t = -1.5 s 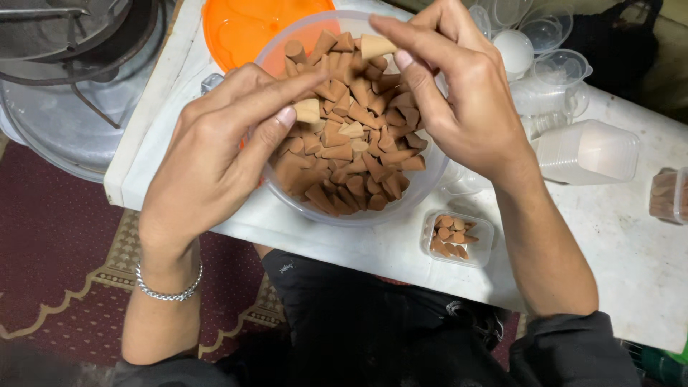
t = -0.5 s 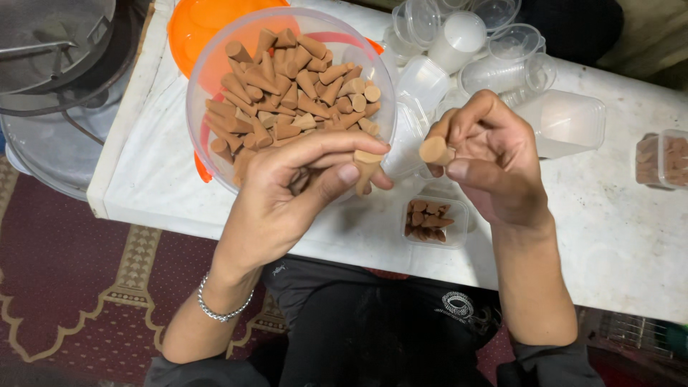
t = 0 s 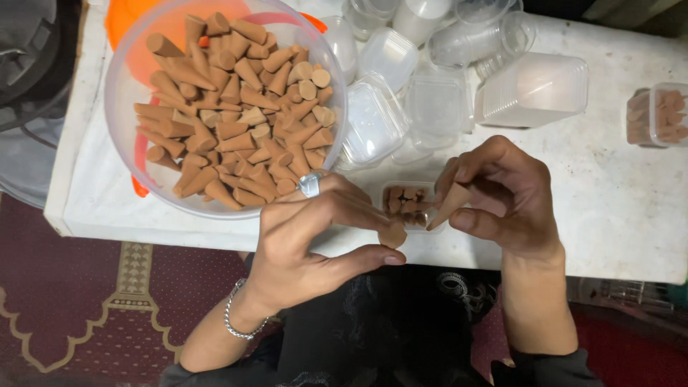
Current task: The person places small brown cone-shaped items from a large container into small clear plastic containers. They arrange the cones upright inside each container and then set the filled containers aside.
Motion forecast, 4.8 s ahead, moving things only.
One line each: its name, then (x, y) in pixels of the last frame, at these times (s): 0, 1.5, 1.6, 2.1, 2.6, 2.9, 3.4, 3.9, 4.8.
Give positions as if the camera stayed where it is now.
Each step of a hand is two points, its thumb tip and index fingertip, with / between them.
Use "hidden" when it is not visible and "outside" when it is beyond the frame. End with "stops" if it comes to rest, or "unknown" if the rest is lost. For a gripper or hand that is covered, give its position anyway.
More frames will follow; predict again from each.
light tan cone: (392, 233) (402, 219) (402, 219) (402, 213) hidden hidden hidden hidden hidden
light tan cone: (449, 204) (416, 218) (417, 217) (418, 215) hidden hidden hidden hidden hidden
left hand: (402, 259)/(377, 225) (405, 227)/(395, 228) (405, 230)/(396, 229) (404, 224)/(396, 215) (425, 243)/(428, 222) (419, 247)/(422, 231) (412, 236)/(412, 218) (407, 236)/(410, 210) (405, 233)/(406, 196)
right hand: (453, 218)/(463, 182) (416, 226)/(414, 224) (417, 225)/(412, 223) (446, 212)/(440, 205) (439, 226)/(430, 226) (443, 227)/(437, 223) (437, 205)/(421, 194) (426, 215)/(424, 207) (434, 209)/(423, 200)

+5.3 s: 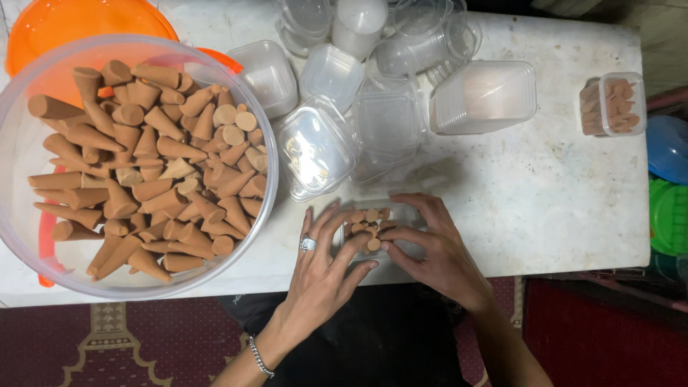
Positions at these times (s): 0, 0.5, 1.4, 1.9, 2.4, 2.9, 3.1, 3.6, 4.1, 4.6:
left hand: (377, 261)/(369, 239) (382, 260)/(374, 238) (388, 256)/(389, 244) (379, 271)/(377, 249) (380, 261)/(373, 216) (384, 261)/(380, 239) stops
right hand: (383, 246)/(380, 236) (388, 252)/(387, 244) (395, 246)/(395, 242) (402, 263)/(386, 248) (403, 230)/(395, 221) (392, 244)/(388, 238) (389, 244)/(387, 237) (395, 241)/(397, 240) (388, 245)/(400, 250) (397, 250)/(384, 235)

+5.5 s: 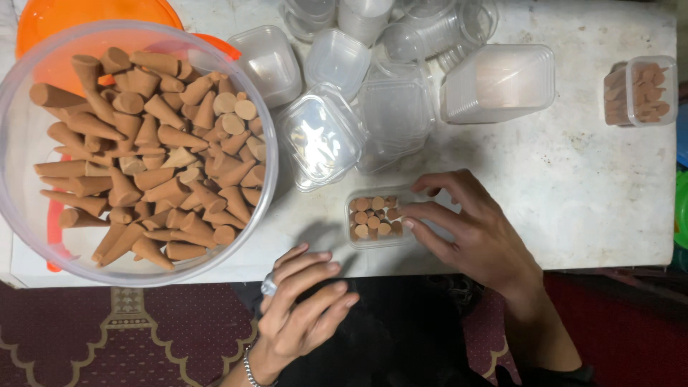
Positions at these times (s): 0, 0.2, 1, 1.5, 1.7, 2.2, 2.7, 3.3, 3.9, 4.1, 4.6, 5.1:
brown cone: hidden hidden hidden hidden hidden hidden (91, 189) (394, 222) hidden hidden hidden hidden
brown cone: hidden hidden hidden hidden hidden (156, 138) (286, 150) (413, 202) hidden hidden hidden (399, 205)
left hand: (356, 299)/(343, 286) (284, 341)/(270, 349) (59, 188)/(39, 160) (26, 143)/(28, 106) (65, 149)/(53, 111) (59, 141)/(50, 135) (70, 199)/(45, 184) (388, 231)/(400, 210) (397, 224)/(409, 197) (393, 222)/(414, 193) (398, 223)/(414, 194) (392, 247)/(388, 232)
right hand: (411, 221)/(404, 210) (381, 219)/(376, 205) (169, 142)/(166, 128) (162, 142)/(185, 132) (160, 140)/(181, 131) (167, 150)/(134, 116) (281, 152)/(273, 132) (418, 209)/(418, 198) (403, 207)/(405, 203) (406, 208)/(406, 211) (399, 223)/(404, 208) (423, 215)/(422, 203)

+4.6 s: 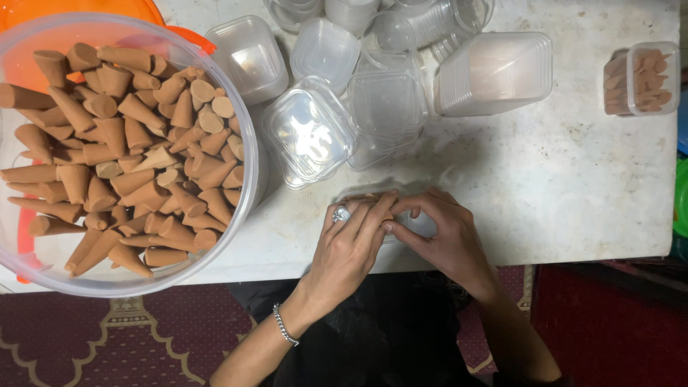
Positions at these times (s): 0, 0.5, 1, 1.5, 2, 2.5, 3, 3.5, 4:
left hand: (387, 224)/(401, 193) (381, 247)/(377, 232) (375, 248)/(371, 235) (372, 252)/(373, 238) (380, 253)/(376, 234) (391, 243)/(389, 216) (369, 196)/(372, 196) (365, 199)/(371, 196) (367, 224)/(384, 207)
right hand: (389, 223)/(393, 207) (413, 215)/(411, 203) (419, 202)/(398, 203) (394, 215)/(379, 214) (405, 207)/(383, 210) (416, 206)/(423, 194) (388, 212)/(396, 207) (389, 213)/(388, 209) (388, 210)/(387, 210)

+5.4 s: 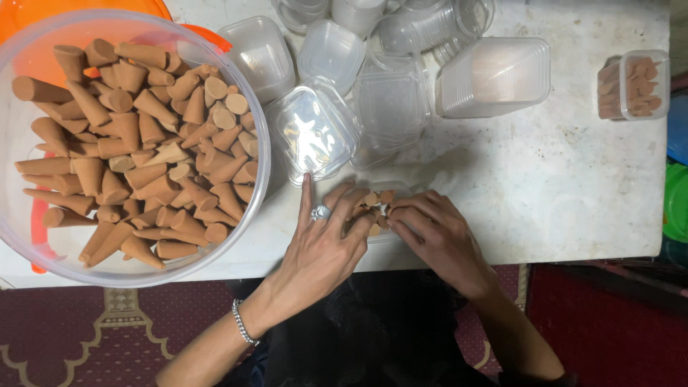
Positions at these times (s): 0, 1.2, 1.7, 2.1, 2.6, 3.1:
left hand: (359, 232)/(373, 219) (367, 249)/(360, 208) (368, 252)/(357, 197) (368, 251)/(362, 219) (382, 250)/(377, 213) (372, 242)/(366, 214)
right hand: (387, 214)/(391, 219) (408, 226)/(395, 217) (413, 230)/(392, 220) (426, 220)/(405, 214) (413, 223)/(391, 211) (401, 213)/(379, 201)

